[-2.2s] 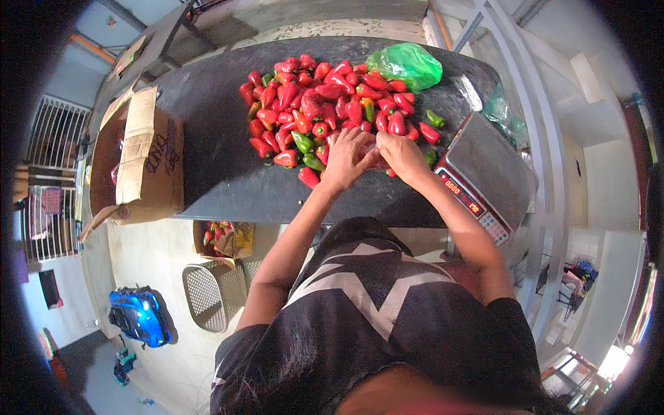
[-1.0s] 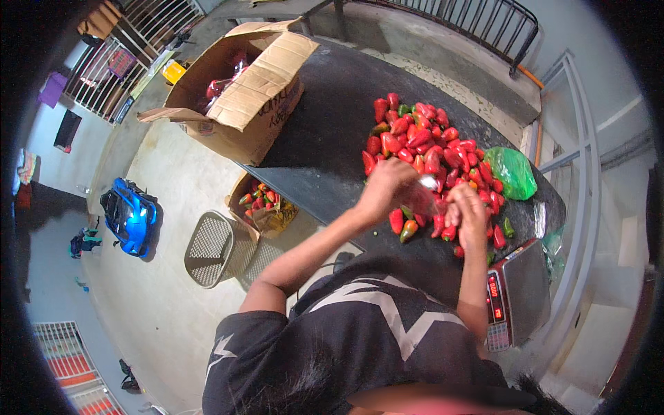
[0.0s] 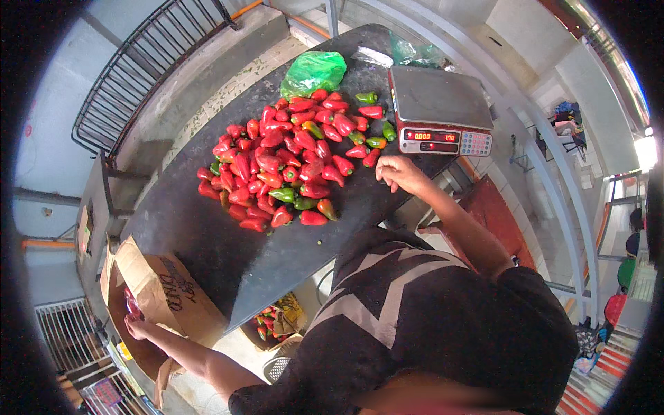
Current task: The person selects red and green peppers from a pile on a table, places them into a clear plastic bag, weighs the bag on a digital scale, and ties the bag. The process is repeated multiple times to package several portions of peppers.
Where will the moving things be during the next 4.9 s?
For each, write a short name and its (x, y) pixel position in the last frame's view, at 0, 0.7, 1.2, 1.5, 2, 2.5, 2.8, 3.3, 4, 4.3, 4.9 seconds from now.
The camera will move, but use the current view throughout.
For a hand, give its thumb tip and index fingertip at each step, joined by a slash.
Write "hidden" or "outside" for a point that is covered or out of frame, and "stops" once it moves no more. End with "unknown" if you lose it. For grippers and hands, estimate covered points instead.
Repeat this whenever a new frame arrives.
plump red pepper: (343, 123) (343, 123) (339, 125) (333, 136) (417, 85) (357, 135) (337, 148) stops
long red pepper: hidden hidden hidden hidden hidden hidden hidden hidden (402, 86) (443, 85) (440, 89)
left hand: (125, 317)/(126, 315) (294, 342)/(292, 340) (315, 276)/(308, 276) (317, 224)/(308, 230) (305, 200)/(297, 190) (306, 178)/(303, 163) (303, 181)/(301, 170) (304, 175)/(302, 159) (349, 169)/(340, 157) (302, 212)/(284, 211) (285, 223)/(273, 217)
right hand: (378, 169)/(379, 177) (356, 75)/(358, 75) (334, 134)/(335, 121) (336, 149)/(329, 126) (411, 91)/(415, 69) (356, 145)/(352, 120) (343, 155)/(337, 134) (342, 153)/(337, 144) (396, 83)/(400, 81) (436, 88)/(445, 77) (443, 95)/(451, 79)

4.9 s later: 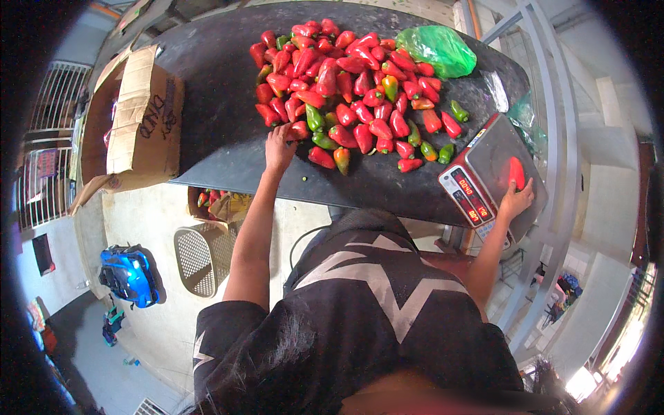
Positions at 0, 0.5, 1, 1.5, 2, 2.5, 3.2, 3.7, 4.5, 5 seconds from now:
orange-red pepper: (297, 131) (311, 140) (454, 154) (540, 194) (528, 189) stops
clear plastic bag: (496, 91) (496, 91) (496, 91) (496, 91) (496, 91) (496, 91) (496, 91) (492, 85) (465, 103) (388, 185)
left hand: (295, 136)/(290, 122) (312, 150)/(304, 150) (324, 165)/(322, 164) (314, 179)/(310, 179) (312, 178)/(310, 176) (311, 175)/(308, 174) (310, 175)/(305, 176) (303, 198)/(303, 197) (372, 131)/(362, 106) (336, 173)/(360, 161)
right hand: (514, 178)/(532, 176) (405, 152)/(403, 131) (442, 159)/(456, 150) (529, 187)/(536, 193) (529, 182)/(531, 185) (535, 190)/(535, 190) (539, 178)/(540, 176) (493, 96)/(495, 94) (481, 139)/(473, 117) (432, 200)/(426, 183)

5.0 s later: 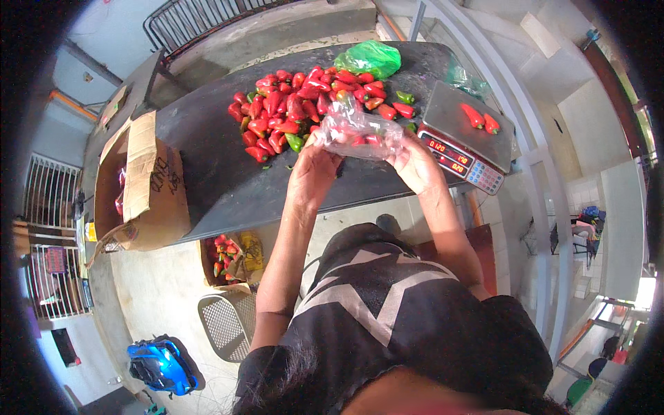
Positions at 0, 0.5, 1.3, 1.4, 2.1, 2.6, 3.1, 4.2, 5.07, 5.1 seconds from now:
long red pepper: (472, 115) (472, 115) (466, 113) (466, 113) (419, 115) (377, 155) (383, 143) (383, 146) (373, 169) (376, 166)
clear plastic bag: (358, 133) (351, 181) (389, 146) (393, 145) (389, 147) (370, 148) (373, 139) (377, 145) (372, 167) (374, 168)
left hand: (317, 137)/(331, 126) (308, 162)/(316, 174) (364, 135)/(359, 125) (363, 135)/(360, 127) (361, 140)/(356, 135) (361, 147)/(359, 134) (364, 157)/(357, 147) (368, 149)/(363, 144) (355, 170)/(350, 165) (355, 170)/(350, 165)
right hand: (397, 135)/(387, 127) (372, 166)/(369, 158) (465, 121)/(466, 110) (465, 122)/(466, 109) (420, 124)/(419, 101) (378, 164)/(372, 147) (384, 143)/(385, 132) (386, 147)/(383, 139) (380, 162)/(374, 160) (390, 151)/(385, 147)

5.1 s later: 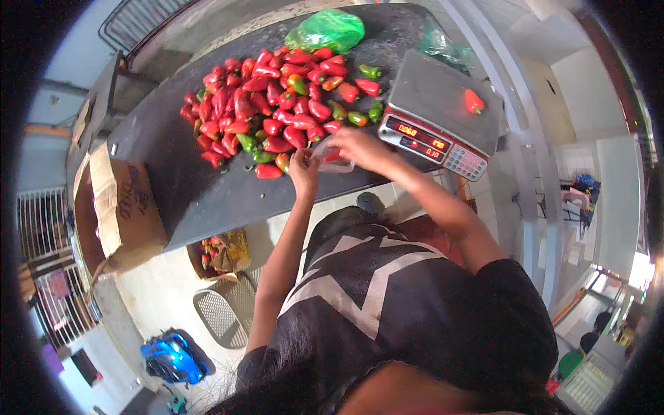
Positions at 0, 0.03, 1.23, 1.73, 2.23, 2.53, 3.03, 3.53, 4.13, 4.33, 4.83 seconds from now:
long red pepper: (335, 157) (338, 154) (325, 161) (325, 169) (330, 147) (325, 147) (312, 145) (302, 161) (307, 171) (308, 175) (312, 184)
orange-red pepper: (473, 102) (473, 102) (333, 153) (333, 162) (338, 145) (334, 139) (324, 144) (309, 157) (319, 168) (320, 170) (321, 174)
clear plastic bag: (333, 157) (336, 156) (325, 161) (327, 162) (333, 150) (332, 147) (313, 135) (300, 133) (311, 137) (290, 174) (304, 123)
left hand: (316, 159)/(310, 154) (316, 159)/(310, 154) (310, 156)/(307, 154) (316, 158)/(311, 155) (336, 174)/(331, 178) (336, 172)/(335, 178) (283, 132)/(285, 121) (292, 118)/(299, 108) (272, 177)/(260, 108) (324, 181)/(327, 157) (319, 155)/(331, 167)
right hand: (340, 152)/(334, 149) (351, 139)/(344, 134) (322, 155)/(333, 147) (323, 169)/(322, 154) (335, 167)/(330, 155) (328, 156)/(323, 149) (326, 131)/(325, 124) (330, 84)/(324, 54) (302, 150)/(288, 133) (298, 172)/(285, 163) (333, 70)/(318, 43)

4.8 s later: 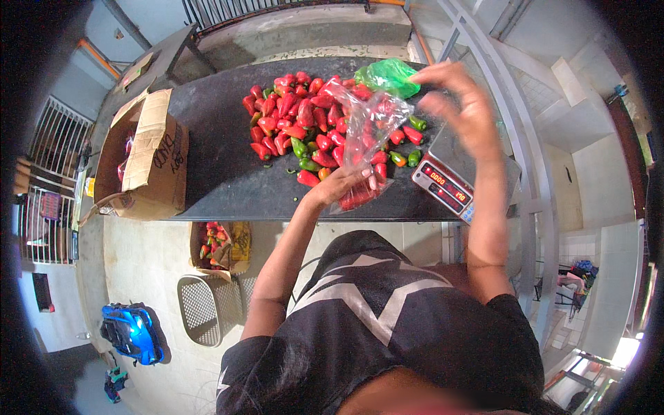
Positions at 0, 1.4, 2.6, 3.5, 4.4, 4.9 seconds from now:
long red pepper: (356, 196) (346, 189) hidden (409, 147) (402, 166) (386, 157)
orange-red pepper: (366, 190) hidden hidden (414, 160) (418, 149) (387, 167)
clear plastic bag: (365, 143) (354, 177) (352, 159) (410, 150) (407, 158) (384, 160)
left hand: (371, 172)/(375, 187) (353, 178)/(355, 164) (345, 151)/(340, 150) (402, 130)/(400, 126) (394, 139)/(394, 140) (367, 152)/(366, 153)
right hand: (426, 98)/(418, 79) (361, 171)/(354, 157) (357, 177)/(361, 174) (390, 143)/(374, 145) (396, 154)/(381, 146) (375, 170)/(372, 178)

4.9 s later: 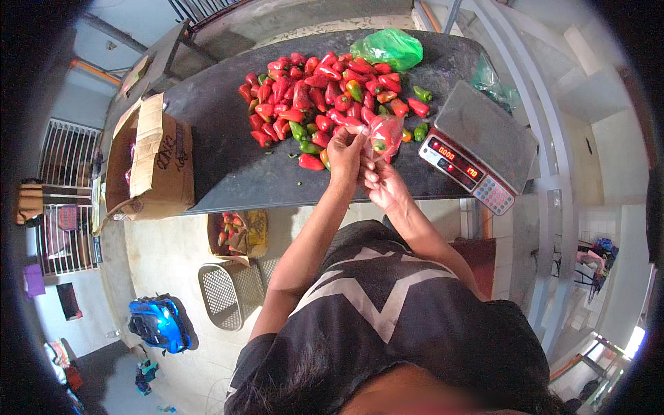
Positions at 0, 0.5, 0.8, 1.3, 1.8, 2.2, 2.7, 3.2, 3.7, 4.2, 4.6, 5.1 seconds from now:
long red pepper: (384, 135) (383, 145) (378, 152) (368, 164) (361, 150) hidden hidden hidden hidden (401, 140) (401, 137) hidden
orange-red pepper: (386, 145) (388, 152) (384, 156) (376, 165) hidden hidden hidden hidden hidden (410, 139) hidden hidden
clear plastic bag: (383, 138) (382, 147) (367, 156) (369, 159) (359, 145) (369, 133) (382, 111) (376, 114) (397, 124) (404, 137) (400, 135) (402, 144)
left hand: (363, 131)/(363, 133) (366, 144)/(359, 144) (362, 149)/(358, 147) (361, 141)/(355, 139) (347, 136)/(344, 124) (369, 142)/(359, 120) (397, 129)/(382, 103) (389, 138)/(386, 114) (395, 122)/(389, 112) (391, 119)/(386, 109) (392, 121)/(386, 115) (394, 126)/(389, 122)
right hand: (374, 150)/(371, 159) (368, 163)/(366, 161) (367, 164)/(369, 165) (369, 130)/(368, 140) (355, 122)/(357, 120) (368, 115)/(370, 111) (388, 110)/(385, 99) (387, 111)/(387, 108) (405, 115)/(404, 109) (399, 114)/(402, 104) (397, 114)/(403, 112) (397, 117)/(398, 113)

